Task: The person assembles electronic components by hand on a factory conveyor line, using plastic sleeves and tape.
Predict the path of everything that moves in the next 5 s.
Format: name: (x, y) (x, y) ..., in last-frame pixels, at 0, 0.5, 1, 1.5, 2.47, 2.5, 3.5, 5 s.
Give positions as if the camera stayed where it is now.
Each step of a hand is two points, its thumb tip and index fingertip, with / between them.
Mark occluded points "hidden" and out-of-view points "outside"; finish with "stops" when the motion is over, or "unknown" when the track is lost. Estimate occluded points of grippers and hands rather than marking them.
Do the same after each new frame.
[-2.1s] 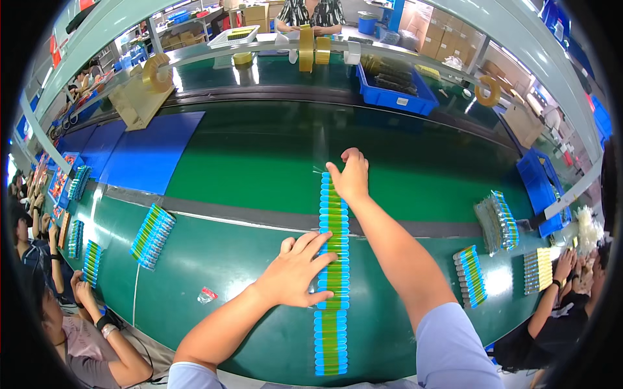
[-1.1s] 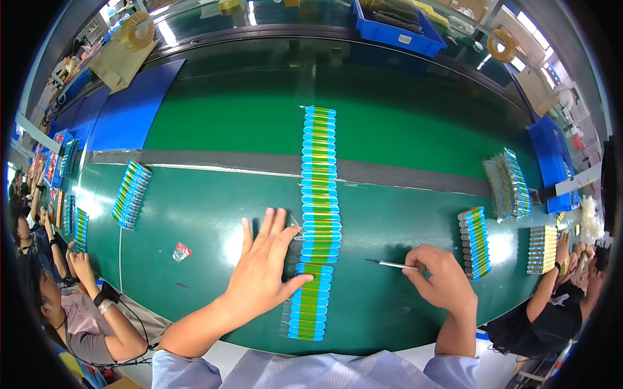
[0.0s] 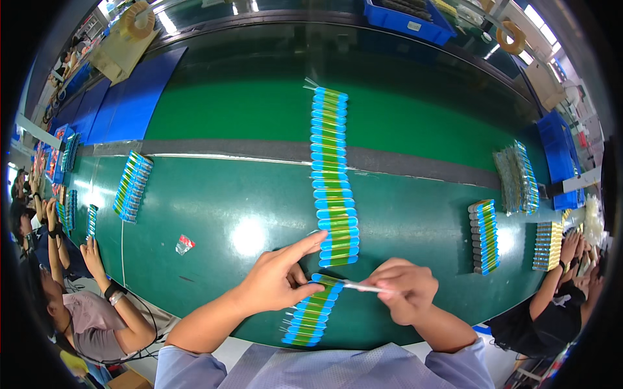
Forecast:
small knife with white handle: (362, 287) (404, 254) (450, 238) (369, 277) (347, 288) (347, 286) (345, 281) (397, 276)
blue and green component strip: (311, 311) (326, 286) (418, 223) stops
blue and green component strip: (337, 229) (295, 212) (361, 249) (329, 296) (329, 313) (329, 312) (331, 314) (332, 302)
blue and green component strip: (329, 134) (300, 129) (357, 135) (338, 207) (342, 227) (343, 226) (347, 223) (333, 219)
left hand: (319, 290)/(322, 233) (307, 283)/(253, 199) (333, 325)/(343, 275) (311, 269)/(295, 206) (315, 289)/(328, 261) (316, 288)/(328, 260) (320, 297)/(334, 259) (311, 307)/(314, 240)
right hand: (371, 295)/(374, 287) (375, 290)/(379, 276) (413, 239)/(438, 235) (339, 305)/(353, 289) (354, 293)/(353, 287) (354, 294)/(353, 287) (354, 287)/(353, 280) (383, 294)/(373, 264)

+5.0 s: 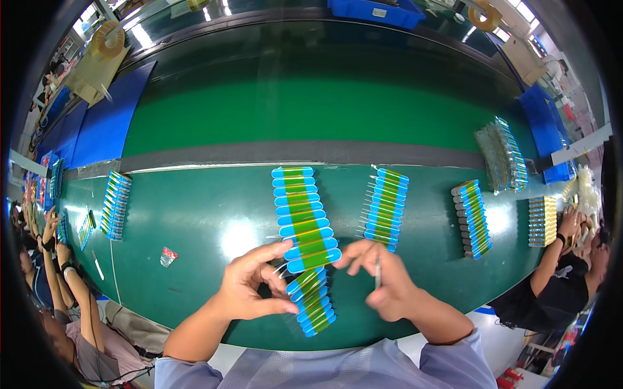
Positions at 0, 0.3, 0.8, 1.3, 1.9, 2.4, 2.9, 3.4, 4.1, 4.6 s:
small knife with white handle: (378, 271) (373, 271) (443, 237) (472, 199) (470, 194) (437, 186) (403, 162) (423, 137) (503, 198) (409, 206)
blue and green component strip: (386, 209) (386, 209) (386, 209) (386, 209) (378, 247) (381, 220) (374, 212) (397, 198) hidden hidden
blue and green component strip: (312, 302) (307, 308) (380, 249) (410, 212) (390, 213) (384, 213) (377, 208) (400, 195) (429, 173) (429, 173)
blue and green component strip: (304, 218) (301, 217) (285, 207) (276, 204) (267, 201) (267, 201) (267, 201) (261, 199) (330, 285) (324, 286)
blue and green component strip: (471, 219) (471, 219) (471, 219) (471, 219) (471, 219) (471, 219) (471, 219) (472, 218) (473, 218) (357, 227)
left hand: (295, 309)/(288, 241) (293, 323)/(283, 235) (239, 333)/(269, 222) (274, 250)/(268, 238) (331, 282)/(311, 203) (357, 249)/(349, 225) (351, 235)/(352, 205) (263, 210)/(264, 181) (325, 304)/(328, 279) (323, 302)/(324, 261)
right hand: (364, 291)/(352, 261) (334, 306)/(358, 273) (398, 255)/(425, 239) (435, 213)/(460, 195) (419, 214)/(446, 198) (408, 201)/(423, 189) (400, 187)/(412, 166) (424, 175)/(425, 150) (480, 209)/(496, 200) (365, 204)/(386, 204)

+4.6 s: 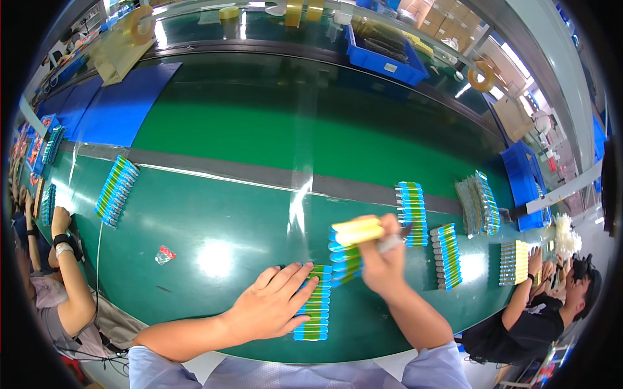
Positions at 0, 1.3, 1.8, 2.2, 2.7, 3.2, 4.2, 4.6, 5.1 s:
small knife with white handle: (395, 238) (334, 160) (492, 238) (489, 258) (410, 201) (346, 168) (344, 132) (367, 248) (365, 237)
blue and green component strip: (312, 302) (310, 304) (308, 313) (312, 325) (312, 323) (311, 328) (303, 327) (306, 328) (307, 320)
blue and green component strip: (350, 251) (311, 222) (314, 233) (318, 247) (319, 245) (315, 252) (307, 248) (311, 248) (314, 248)
blue and green component strip: (447, 256) (447, 256) (447, 256) (467, 249) (367, 200) (322, 172) (309, 170) stops
left hand: (309, 317)/(315, 280) (307, 320)/(311, 286) (314, 322)/(316, 284) (306, 314)/(319, 292) (314, 257)/(320, 229) (311, 263)/(314, 235) (305, 259)/(306, 229) (295, 265)/(282, 248) (306, 288)/(294, 242)
right hand: (359, 233)/(376, 235) (321, 172)/(332, 164) (473, 236)/(481, 235) (475, 253)/(482, 248) (373, 201)/(393, 202) (332, 166)/(335, 161) (329, 134)/(341, 141) (367, 254)/(374, 240) (363, 254)/(369, 236)

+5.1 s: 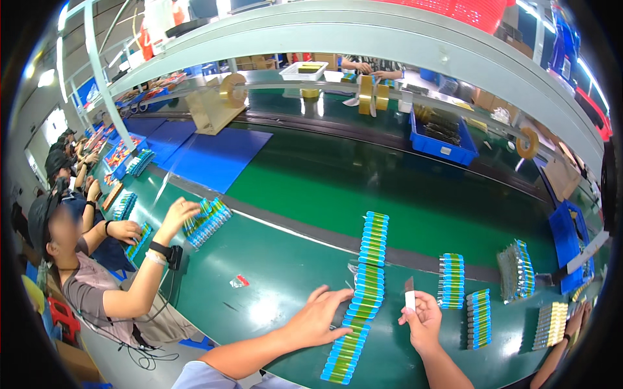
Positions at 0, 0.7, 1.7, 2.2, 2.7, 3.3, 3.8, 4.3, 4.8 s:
small knife with white handle: (410, 295) (399, 308) (373, 343) (420, 314) (465, 299) (487, 236) (426, 300) (380, 347) (396, 322)
blue and green component strip: (346, 354) (344, 342) (345, 365) (350, 355) (392, 329) (463, 277) (453, 275) stops
blue and green component strip: (366, 295) (362, 284) (373, 301) (362, 277) (360, 281) (366, 281) (395, 322) (346, 353) (344, 349)
blue and green component strip: (374, 238) (369, 233) (377, 238) (359, 232) (358, 231) (359, 230) (400, 246) (363, 285) (361, 284)
left hand: (352, 328)/(351, 289) (344, 318)/(349, 273) (351, 346)/(367, 310) (344, 338)/(351, 279) (333, 366)/(344, 278) (346, 358)/(355, 281) (349, 386)/(387, 339) (347, 320)/(339, 275) (345, 329)/(355, 300)
right hand: (406, 309)/(413, 295) (401, 311)/(403, 310) (380, 347)/(378, 343) (420, 319)/(415, 315) (420, 321)/(445, 305) (473, 255)/(476, 249) (405, 316)/(414, 306) (358, 356)/(376, 345) (404, 327)/(406, 324)

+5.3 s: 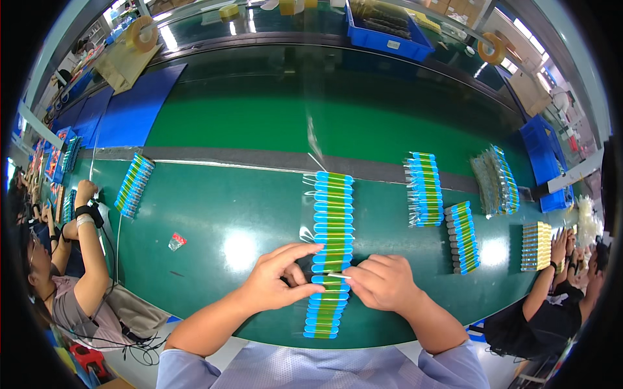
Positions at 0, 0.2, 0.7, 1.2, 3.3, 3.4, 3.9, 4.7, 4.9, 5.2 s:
small knife with white handle: (338, 275) (332, 287) (375, 266) (494, 194) (445, 268) stops
blue and green component strip: (326, 307) (315, 317) (329, 285) (448, 218) (425, 189) stops
blue and green component strip: (333, 222) (333, 230) (306, 215) (310, 216) (334, 288) (334, 287) (329, 286) (323, 291) (318, 287) (315, 284)
blue and green component strip: (462, 237) (462, 237) (462, 237) hidden (499, 227) (473, 226) (337, 204) (325, 211) (315, 211) (314, 201)
left hand: (319, 289)/(318, 247) (319, 295)/(324, 253) (315, 290)/(296, 227) (315, 297)/(308, 236) (313, 289)/(316, 280) (314, 288)/(317, 279) (310, 280)/(308, 273) (311, 289)/(305, 278) (306, 286)/(300, 276) (303, 277)/(304, 262)
right hand: (351, 279)/(352, 274) (347, 287)/(344, 282) (337, 290)/(365, 269) (459, 201)/(481, 194) (501, 224)/(505, 218) (482, 221)/(484, 206) (341, 193)/(346, 182) (326, 206)/(336, 189) (319, 186)/(326, 163) (333, 134)/(347, 114)

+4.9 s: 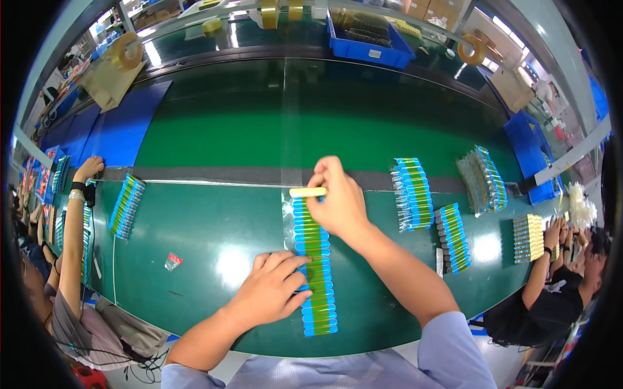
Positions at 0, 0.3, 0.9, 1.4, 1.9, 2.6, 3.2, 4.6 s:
blue and green component strip: (317, 297) (315, 293) (316, 316) (317, 316) (314, 317) (309, 313) (315, 313) (317, 318)
blue and green component strip: (311, 223) (309, 214) (312, 236) (315, 236) (314, 235) (302, 237) (310, 239) (309, 241)
blue and green component strip: (453, 238) (453, 238) (453, 236) (485, 204) (558, 241) (404, 244) (317, 155) (300, 169)
blue and green component strip: hidden hidden hidden (451, 244) (446, 302) (240, 242) (202, 253) (202, 253)
left hand: (307, 296)/(300, 286) (303, 287)/(303, 273) (317, 287)/(312, 272) (319, 264)/(327, 244) (323, 284)/(332, 240) (233, 253)/(244, 241) (304, 241)/(308, 213) (302, 251)/(304, 222)
right hand: (313, 199)/(319, 176) (326, 148)/(339, 129) (463, 234)/(469, 230) (489, 217)/(494, 207) (542, 267)/(554, 232) (431, 211)/(433, 189) (331, 137)/(334, 132) (307, 131)/(319, 120)

